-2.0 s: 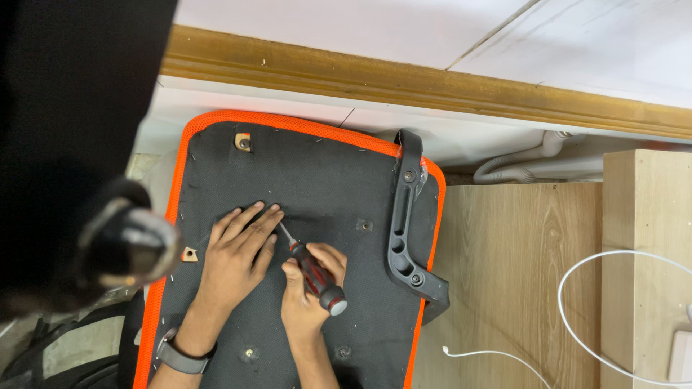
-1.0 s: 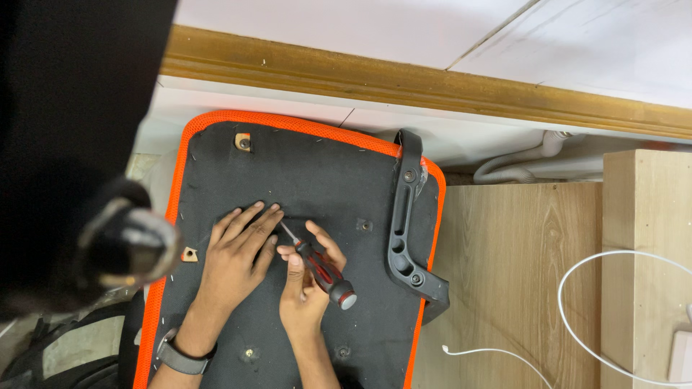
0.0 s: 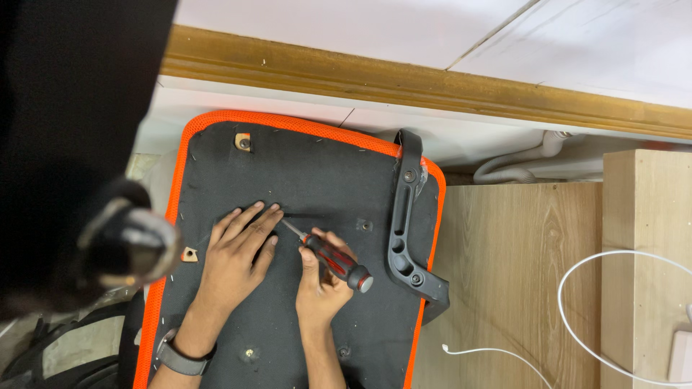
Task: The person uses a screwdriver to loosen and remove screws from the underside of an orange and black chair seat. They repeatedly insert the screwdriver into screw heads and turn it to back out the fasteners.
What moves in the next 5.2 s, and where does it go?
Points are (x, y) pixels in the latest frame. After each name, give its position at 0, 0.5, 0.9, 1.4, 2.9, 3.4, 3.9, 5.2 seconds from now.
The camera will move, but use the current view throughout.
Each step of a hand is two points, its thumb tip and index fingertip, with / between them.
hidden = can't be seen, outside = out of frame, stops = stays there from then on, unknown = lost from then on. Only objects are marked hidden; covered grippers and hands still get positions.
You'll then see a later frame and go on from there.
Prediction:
red and black screwdriver: (327, 254) (317, 265) (302, 274) (310, 273) (314, 268) (316, 266) (317, 265) (326, 255)
left hand: (274, 238)/(278, 212) (274, 239)/(278, 213) (274, 239)/(279, 213) (274, 240)/(280, 213) (218, 224)/(208, 191) (218, 220)/(204, 191) (240, 223)/(236, 198) (273, 245)/(277, 214)
right hand: (307, 247)/(330, 231) (292, 254)/(311, 242) (275, 259)/(293, 247) (300, 267)/(332, 257) (305, 266)/(325, 261) (308, 263)/(326, 260) (310, 264)/(328, 260) (310, 255)/(356, 238)

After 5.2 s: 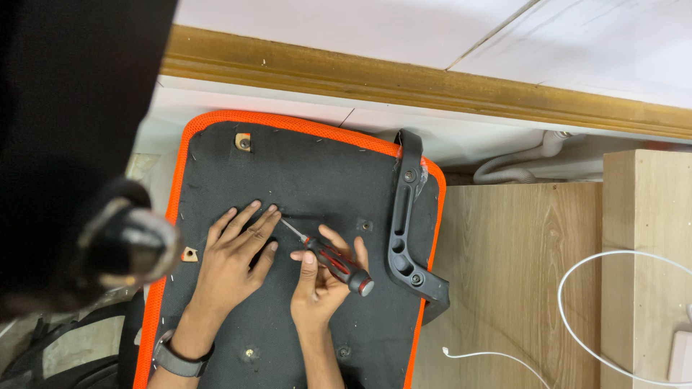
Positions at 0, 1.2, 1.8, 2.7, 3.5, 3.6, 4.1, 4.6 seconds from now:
red and black screwdriver: (325, 255) (314, 262) (297, 273) (300, 275) (318, 264) (319, 264) (323, 258) (323, 257)
right hand: (309, 255)/(356, 238) (297, 256)/(322, 243) (277, 262)/(303, 247) (269, 266)/(292, 247) (301, 257)/(331, 239) (304, 258)/(333, 239) (306, 254)/(347, 240) (306, 254)/(346, 249)

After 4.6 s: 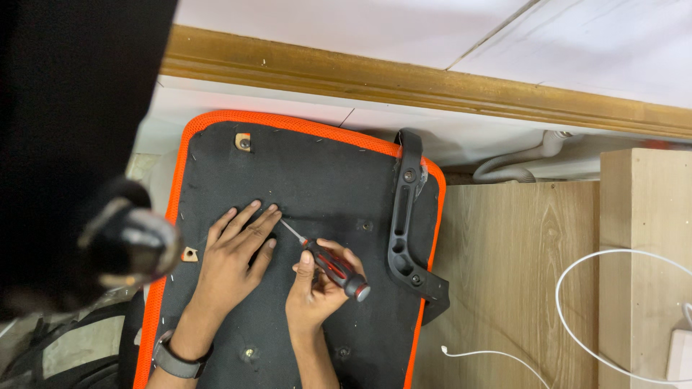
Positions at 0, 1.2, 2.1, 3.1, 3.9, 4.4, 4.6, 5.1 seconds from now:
red and black screwdriver: (323, 257) (320, 260) (310, 265) (295, 270) (298, 270) (306, 268) (280, 281) (265, 289)
right hand: (306, 254)/(347, 248) (308, 263)/(344, 254) (291, 260)/(330, 248) (280, 260)/(300, 252) (280, 262)/(298, 243) (283, 260)/(301, 239) (257, 262)/(274, 248) (242, 268)/(269, 242)

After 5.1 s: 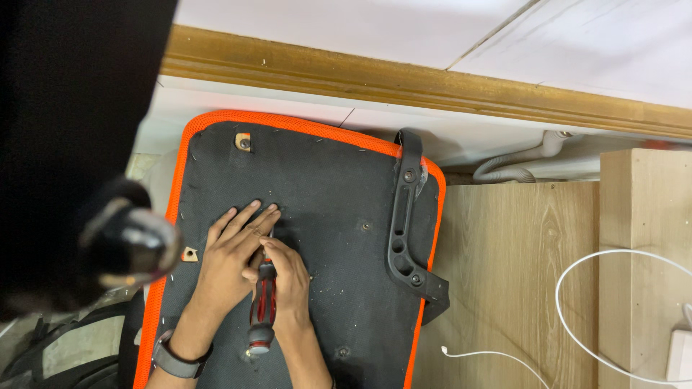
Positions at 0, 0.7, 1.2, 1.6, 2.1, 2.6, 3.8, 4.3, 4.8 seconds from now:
red and black screwdriver: (265, 289) (330, 260) (408, 269) (437, 307) (408, 367) (368, 260) (307, 288) (283, 294) (291, 294)
left hand: (264, 246)/(276, 213) (275, 258)/(278, 255) (291, 253)/(289, 223) (282, 248)/(285, 228) (284, 248)/(285, 228) (278, 247)/(275, 213) (275, 253)/(281, 231) (266, 246)/(278, 215) (276, 245)/(282, 222)
right hand: (242, 268)/(269, 242) (277, 264)/(284, 238) (374, 284)/(354, 281) (389, 306)/(372, 295) (380, 342)/(369, 331) (328, 233)/(321, 233) (265, 259)/(286, 239) (261, 275)/(287, 261) (267, 277)/(290, 263)

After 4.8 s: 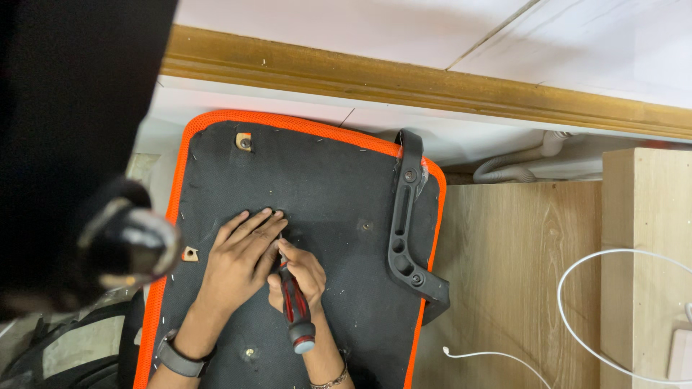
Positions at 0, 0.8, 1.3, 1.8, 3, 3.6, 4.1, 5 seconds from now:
red and black screwdriver: (291, 292) (300, 272) (296, 262) (305, 259) (314, 256) (338, 278) (391, 305) (350, 241)
left hand: (276, 244)/(282, 220) (272, 242)/(276, 215) (274, 241)/(275, 211) (275, 244)/(275, 212) (275, 244)/(275, 211) (277, 244)/(260, 199) (277, 244)/(281, 223) (283, 250)/(285, 224)
right hand: (267, 275)/(290, 261) (273, 264)/(296, 239) (282, 266)/(320, 244) (288, 262)/(322, 243) (307, 273)/(339, 251) (353, 324)/(364, 299) (346, 285)/(365, 269) (319, 235)/(340, 234)

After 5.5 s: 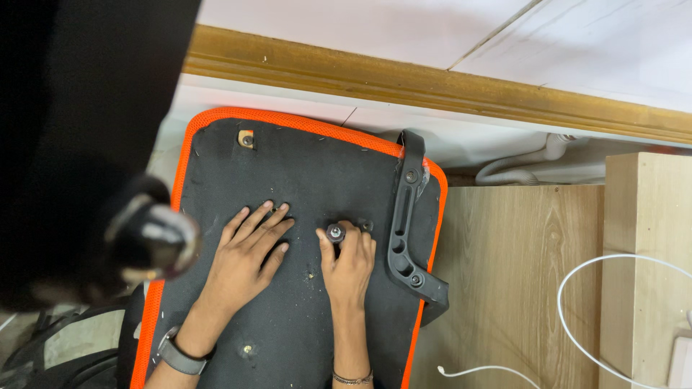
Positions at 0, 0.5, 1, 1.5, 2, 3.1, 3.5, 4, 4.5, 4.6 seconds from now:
red and black screwdriver: (335, 232) (327, 214) (370, 222) (324, 253) (303, 240) (289, 259) (295, 288) (298, 267) (299, 263) (294, 269)
left hand: (286, 246)/(290, 222) (280, 237)/(255, 193) (280, 235)/(247, 189) (281, 241)/(250, 191) (264, 233)/(267, 210) (250, 243)/(254, 196) (256, 236)/(255, 198) (266, 241)/(275, 204) (279, 251)/(281, 209) (278, 253)/(280, 209)
right hand: (318, 230)/(338, 226) (324, 240)/(345, 227) (373, 264)/(393, 261) (316, 254)/(342, 241) (308, 258)/(324, 248) (283, 304)/(320, 312) (298, 317)/(325, 348) (293, 300)/(327, 310) (295, 275)/(325, 259) (290, 268)/(303, 249)

